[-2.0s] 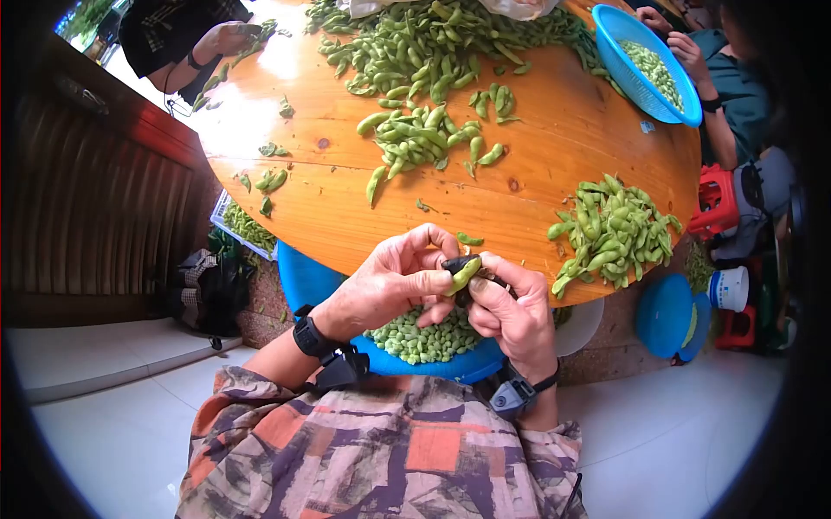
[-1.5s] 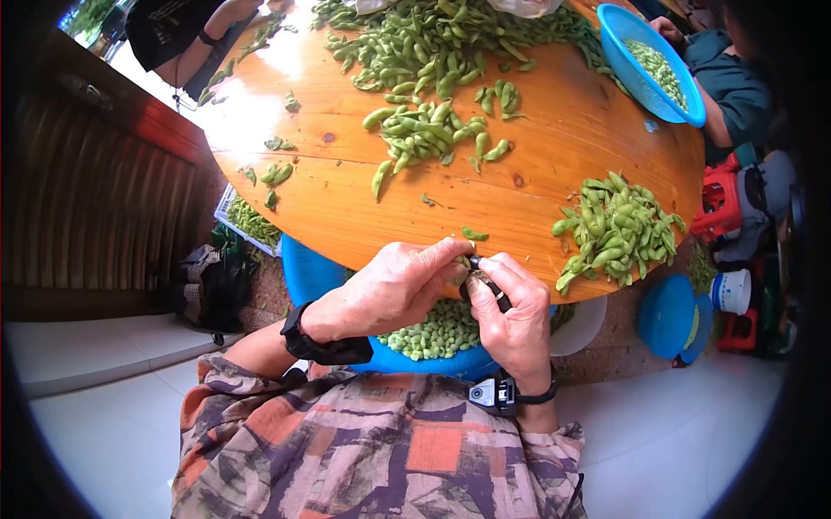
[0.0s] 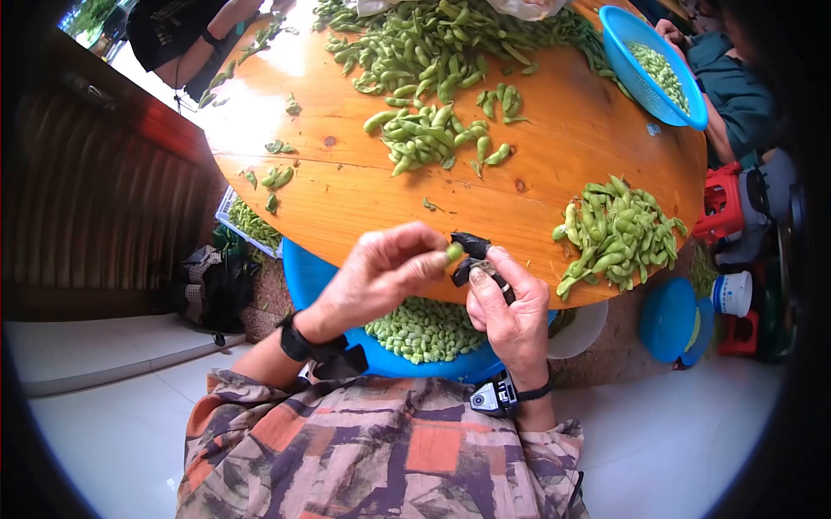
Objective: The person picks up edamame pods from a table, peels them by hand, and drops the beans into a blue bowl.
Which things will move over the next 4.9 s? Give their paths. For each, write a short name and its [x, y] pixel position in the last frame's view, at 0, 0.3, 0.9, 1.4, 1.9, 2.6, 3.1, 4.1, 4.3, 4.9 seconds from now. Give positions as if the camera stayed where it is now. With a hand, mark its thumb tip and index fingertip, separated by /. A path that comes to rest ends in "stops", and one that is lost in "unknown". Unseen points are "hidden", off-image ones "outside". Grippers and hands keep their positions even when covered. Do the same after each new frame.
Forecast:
black pod-shelling tool: [473, 258] [482, 264] [478, 289] [536, 282] [570, 244] [493, 238] [488, 247] [478, 252] [483, 259] [486, 263]
green edamame pod: [452, 253] [469, 266] [472, 299] [515, 289] [548, 214] stops
green edamame pod: [497, 154] [497, 154] [497, 154] [497, 154] [491, 187] [480, 242] [474, 258] [467, 264] stops
left hand: [444, 258]/[451, 254] [459, 274]/[455, 270] [465, 296]/[456, 287] [436, 354]/[475, 321] [495, 158]/[488, 153] [477, 247]/[472, 248] [475, 265]/[478, 263] [462, 259]/[469, 254] [448, 268]/[465, 262] [472, 275]/[473, 275]
right hand: [472, 277]/[463, 251] [479, 282]/[472, 257] [480, 308]/[475, 289] [543, 299]/[540, 273] [570, 260]/[574, 235] [494, 256]/[488, 240] [488, 267]/[476, 251] [477, 268]/[473, 257] [491, 264]/[477, 255] [478, 277]/[483, 258]

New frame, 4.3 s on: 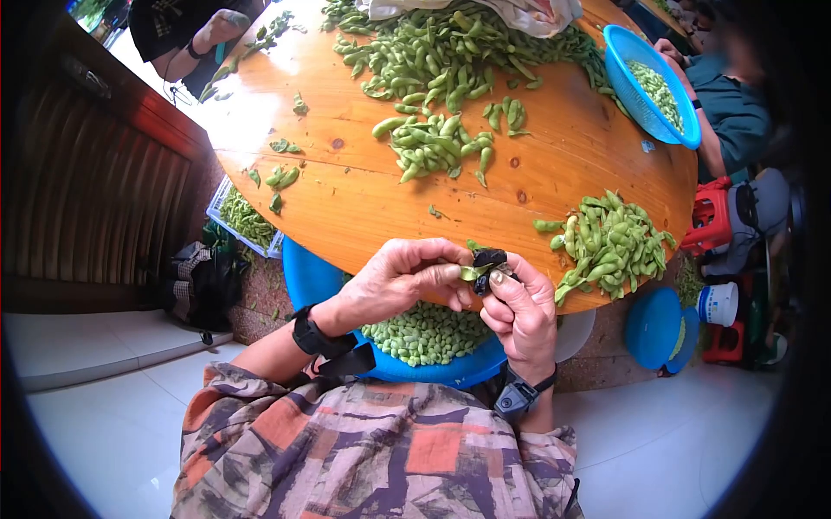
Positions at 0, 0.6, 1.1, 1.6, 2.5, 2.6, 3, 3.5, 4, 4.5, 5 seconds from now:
black pod-shelling tool: [490, 266] [492, 270] [503, 265] [502, 261] [603, 246] [565, 246] [536, 261] [388, 249] [461, 248] [501, 243] [484, 263]
green edamame pod: [409, 173] [409, 173] [409, 173] [409, 173] [409, 173] [409, 173] [409, 173] [409, 173] [434, 201] [462, 234] [477, 255]
left hand: [457, 274]/[471, 269] [478, 281]/[477, 282] [467, 269]/[476, 291] [462, 273]/[474, 282] [467, 281]/[485, 273] [483, 226]/[495, 216] [472, 279]/[472, 270] [373, 183]/[383, 177] [412, 173]/[406, 159] [452, 254]/[449, 237] [470, 272]/[460, 262]
right hand: [497, 271]/[483, 262] [485, 284]/[491, 266] [494, 279]/[493, 261] [493, 275]/[492, 255] [594, 259]/[608, 245] [562, 262]/[567, 246] [536, 276]/[540, 258] [402, 271]/[392, 255] [471, 271]/[459, 259] [507, 252]/[497, 233] [491, 269]/[478, 250]

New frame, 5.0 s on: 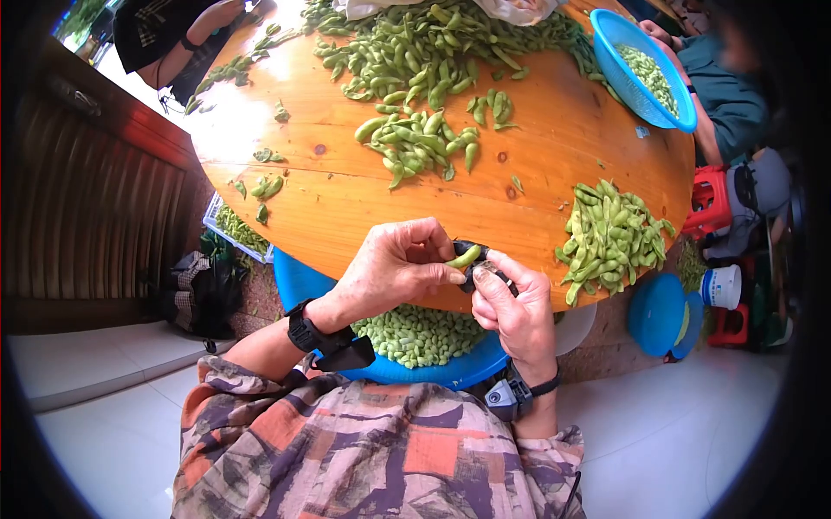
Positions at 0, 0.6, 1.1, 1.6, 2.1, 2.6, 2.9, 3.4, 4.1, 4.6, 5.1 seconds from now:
black pod-shelling tool: [473, 265] [471, 271] [485, 265] [475, 248] [577, 246] [526, 244] [511, 237] [492, 238] [489, 254] [478, 256] [524, 262]
green edamame pod: [465, 257] [470, 263] [472, 256] [460, 239] [564, 241] [555, 226] stops
green edamame pod: hidden hidden hidden hidden hidden hidden hidden [481, 237] [474, 252] [462, 255] [503, 271]
left hand: [458, 275]/[447, 265] [455, 276]/[446, 265] [476, 267]/[467, 256] [461, 245]/[480, 236] [455, 352]/[464, 343] [420, 160]/[426, 153] [437, 141]/[436, 132] [475, 241]/[473, 242] [473, 258]/[468, 265] [459, 259]/[475, 265] [462, 323]/[485, 299]
right hand: [480, 270]/[466, 251] [483, 274]/[468, 257] [479, 277]/[473, 264] [472, 262]/[475, 244] [574, 258]/[571, 244] [536, 247]/[520, 234] [518, 244]/[506, 232] [495, 250]/[484, 229] [488, 267]/[482, 254] [479, 276]/[480, 261] [524, 278]/[522, 269]

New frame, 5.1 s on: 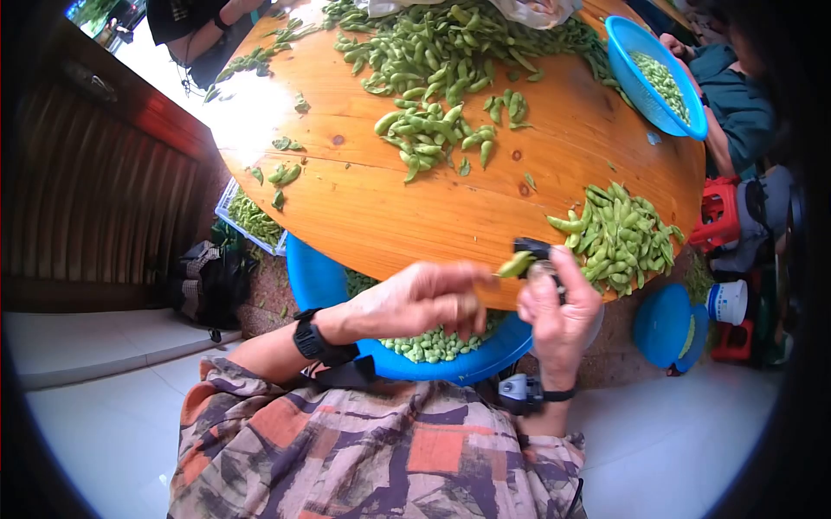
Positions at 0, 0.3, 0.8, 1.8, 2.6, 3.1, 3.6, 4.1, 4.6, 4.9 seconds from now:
black pod-shelling tool: [535, 256] [605, 242] [542, 248] [498, 248] [478, 278] [486, 248] [574, 227] [485, 253] [483, 266] [495, 267]
green edamame pod: [412, 171] hidden hidden [488, 246] [475, 260] [468, 268] [560, 194] stops
green edamame pod: hidden hidden hidden [425, 161] [425, 161] [425, 161] [452, 201] [479, 246] [481, 256] [494, 263]
left hand: [473, 313]/[496, 292] [419, 186]/[413, 171] [480, 210]/[501, 189] [484, 253]/[479, 251] [412, 320]/[410, 315] [470, 281]/[470, 283] [412, 160]/[421, 151] [468, 252]/[468, 246] [463, 255]/[459, 245] [473, 259]/[485, 245]
right hand: [535, 272]/[533, 263] [598, 266]/[610, 243] [543, 269]/[547, 250] [499, 268]/[487, 251] [485, 298]/[482, 278] [474, 267]/[475, 247] [569, 243]/[571, 225] [488, 264]/[478, 240] [492, 275]/[482, 252] [505, 280]/[492, 257]

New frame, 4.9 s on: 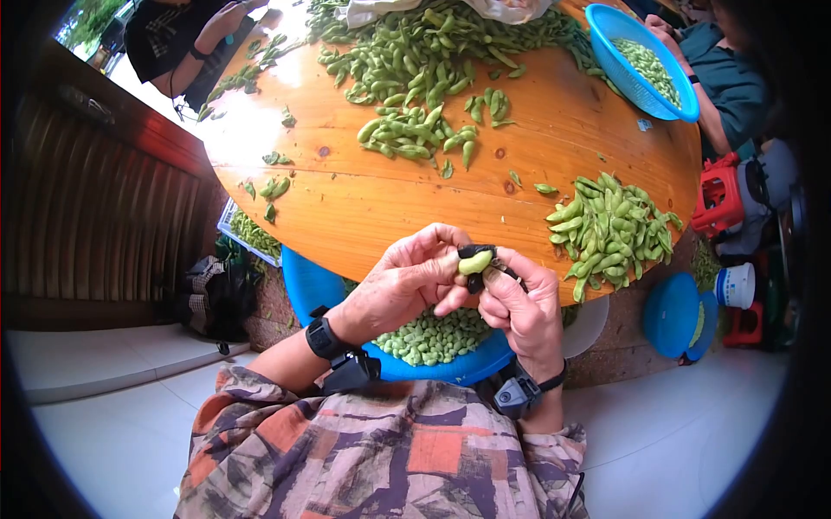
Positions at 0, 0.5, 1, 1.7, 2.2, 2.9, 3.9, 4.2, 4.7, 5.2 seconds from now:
black pod-shelling tool: [478, 266] [469, 257] [581, 229] [474, 228] [471, 250] [471, 287] [576, 226] [505, 263] [475, 265] [474, 276]
green edamame pod: [475, 262] [455, 253] hidden hidden hidden hidden hidden hidden hidden hidden
green edamame pod: hidden hidden hidden [467, 225] [466, 256] [464, 300] [528, 208] stops
green edamame pod: hidden hidden hidden [447, 257] [449, 257] [453, 257] [453, 257] [465, 247] [464, 270] [468, 286]
left hand: [452, 259]/[466, 244] [458, 257]/[479, 245] [392, 164]/[404, 153] [452, 233]/[454, 233] [457, 257]/[459, 271] [446, 302]/[452, 296] [434, 254]/[453, 240] [448, 254]/[458, 243] [444, 282]/[448, 273] [457, 304]/[455, 297]
right hand: [489, 279]/[475, 257] [471, 271]/[469, 255] [580, 251]/[589, 226] [472, 241]/[466, 228] [475, 264]/[472, 251] [481, 306]/[474, 289] [572, 250]/[579, 225] [508, 274]/[505, 253] [478, 279]/[471, 264] [486, 289]/[475, 282]

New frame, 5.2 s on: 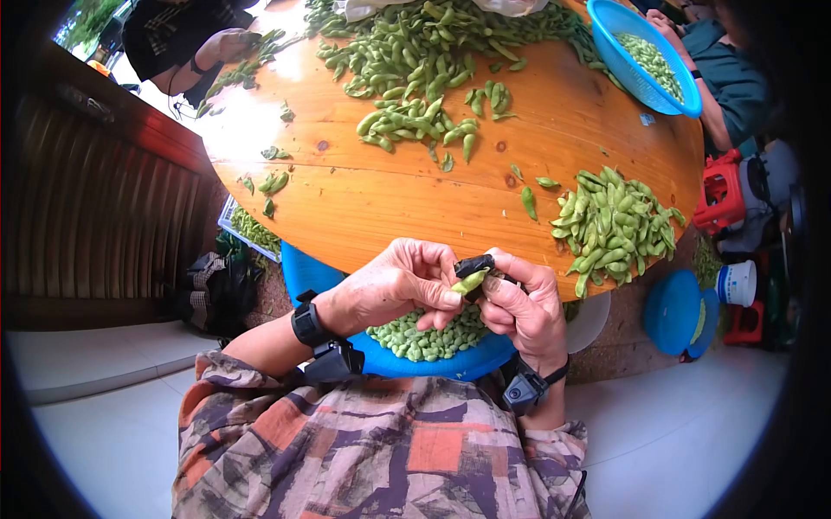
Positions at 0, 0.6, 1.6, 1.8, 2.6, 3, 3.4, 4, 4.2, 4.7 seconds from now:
black pod-shelling tool: [475, 271] [480, 256] [569, 226] [591, 218] [490, 226] [483, 240] [483, 248] [475, 256] [474, 256] [491, 252]
green edamame pod: [469, 282] [469, 256] [551, 228] hidden hidden hidden hidden hidden hidden hidden
green edamame pod: hidden hidden hidden hidden [498, 218] [494, 239] [491, 249] [461, 255] [464, 263] [483, 262]
left hand: [457, 299]/[455, 293] [463, 256]/[461, 281] [456, 344]/[473, 335] [448, 219]/[454, 203] [478, 227]/[471, 214] [469, 242]/[461, 215] [467, 248]/[470, 233] [448, 252]/[469, 231] [444, 254]/[470, 232] [446, 255]/[468, 221]
right hand: [487, 284]/[475, 277] [484, 272]/[481, 257] [572, 246]/[574, 222] [590, 243]/[595, 218] [498, 234]/[486, 218] [490, 248]/[480, 241] [490, 258]/[481, 247] [470, 269]/[471, 250] [473, 270]/[474, 252] [489, 273]/[489, 258]

